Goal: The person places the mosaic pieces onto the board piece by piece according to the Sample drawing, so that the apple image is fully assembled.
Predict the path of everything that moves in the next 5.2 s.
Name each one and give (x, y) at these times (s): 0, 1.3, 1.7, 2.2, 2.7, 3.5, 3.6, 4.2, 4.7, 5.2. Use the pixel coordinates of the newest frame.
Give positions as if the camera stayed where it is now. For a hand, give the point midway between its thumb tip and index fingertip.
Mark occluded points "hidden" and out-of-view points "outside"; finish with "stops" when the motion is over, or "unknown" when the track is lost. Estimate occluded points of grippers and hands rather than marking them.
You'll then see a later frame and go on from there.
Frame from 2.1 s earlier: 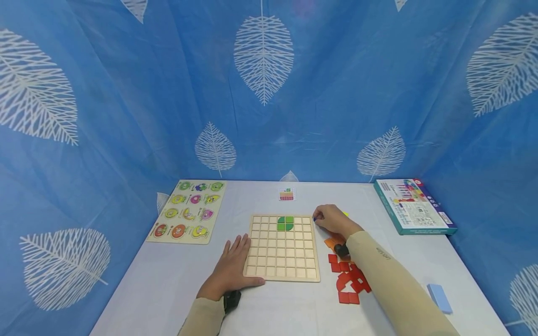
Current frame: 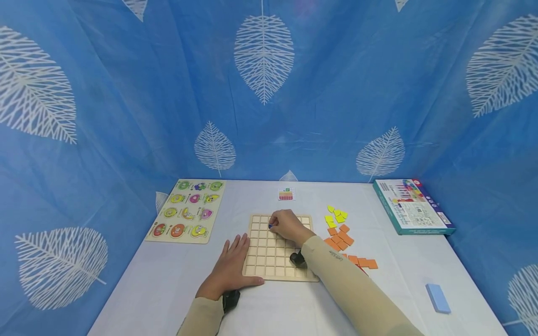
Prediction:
yellow square mosaic tile: (330, 209) (330, 209) (331, 209) (331, 208) (330, 207) (330, 208) (330, 208) (309, 214) (286, 220) (268, 227)
right hand: (271, 229) (287, 222) (308, 215) (334, 210) (332, 210) (331, 210) (330, 210) (311, 212) (288, 219) (270, 226)

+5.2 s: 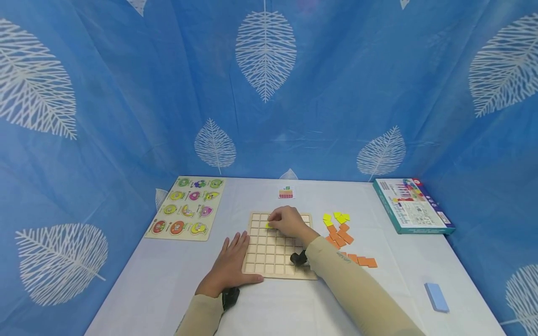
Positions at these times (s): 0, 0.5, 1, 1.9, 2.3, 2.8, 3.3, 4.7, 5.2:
yellow square mosaic tile: (268, 225) (257, 231) stops
right hand: (270, 224) (258, 228) (255, 230) (255, 231) (256, 231) (272, 225) (316, 209) (327, 217) (325, 215)

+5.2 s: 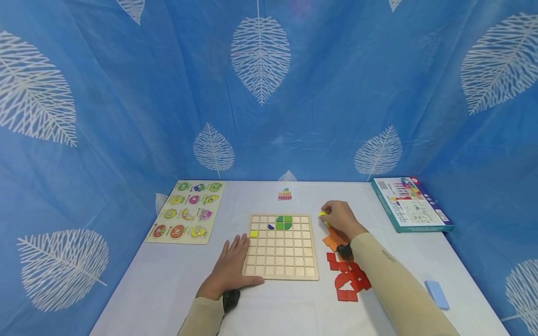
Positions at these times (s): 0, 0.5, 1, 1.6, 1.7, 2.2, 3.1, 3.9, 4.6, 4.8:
yellow square mosaic tile: (322, 214) (315, 214) (296, 219) (276, 229) (272, 231) (263, 233) stops
right hand: (323, 215) (315, 214) (297, 221) (276, 231) (273, 233) (263, 236) (262, 234) (280, 225) (322, 220) (328, 224)

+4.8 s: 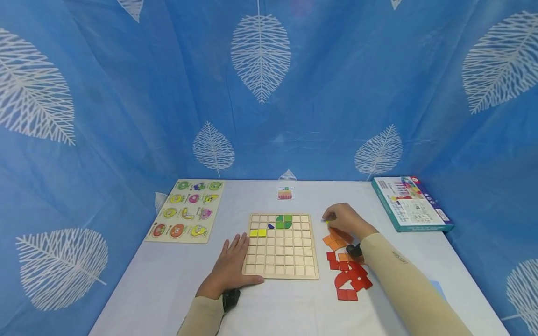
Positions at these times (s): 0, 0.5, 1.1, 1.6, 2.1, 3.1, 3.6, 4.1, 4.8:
yellow square mosaic tile: (329, 223) (329, 224) (330, 224) (328, 222) (327, 220) (300, 221) (280, 228) (269, 232) (268, 233)
right hand: (328, 223) (331, 224) (331, 225) (329, 223) (328, 223) (301, 224) (279, 230) (268, 235) (269, 233)

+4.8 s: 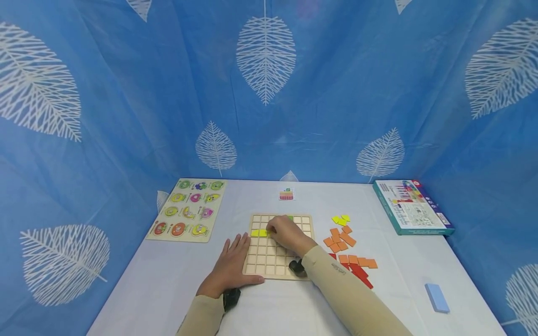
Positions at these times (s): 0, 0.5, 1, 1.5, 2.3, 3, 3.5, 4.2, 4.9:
yellow square mosaic tile: (346, 218) (346, 218) (346, 218) (346, 218) (346, 217) (347, 218) (348, 218) (336, 220) (314, 221)
right hand: (270, 234) (278, 230) (298, 222) (327, 215) (347, 222) (347, 222) (347, 222) (339, 219) (317, 219)

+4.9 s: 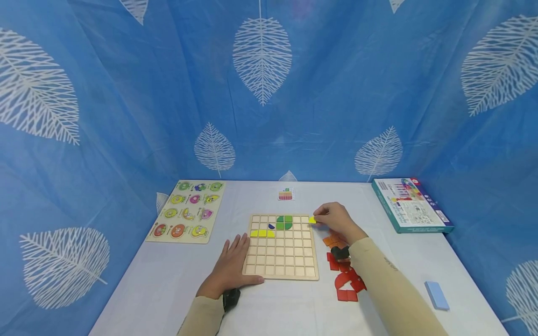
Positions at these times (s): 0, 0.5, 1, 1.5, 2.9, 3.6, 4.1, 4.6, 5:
yellow square mosaic tile: (313, 220) (294, 225) (281, 232) stops
right hand: (316, 218) (297, 223) (284, 230) (282, 232) (299, 224) (337, 218) (343, 222) stops

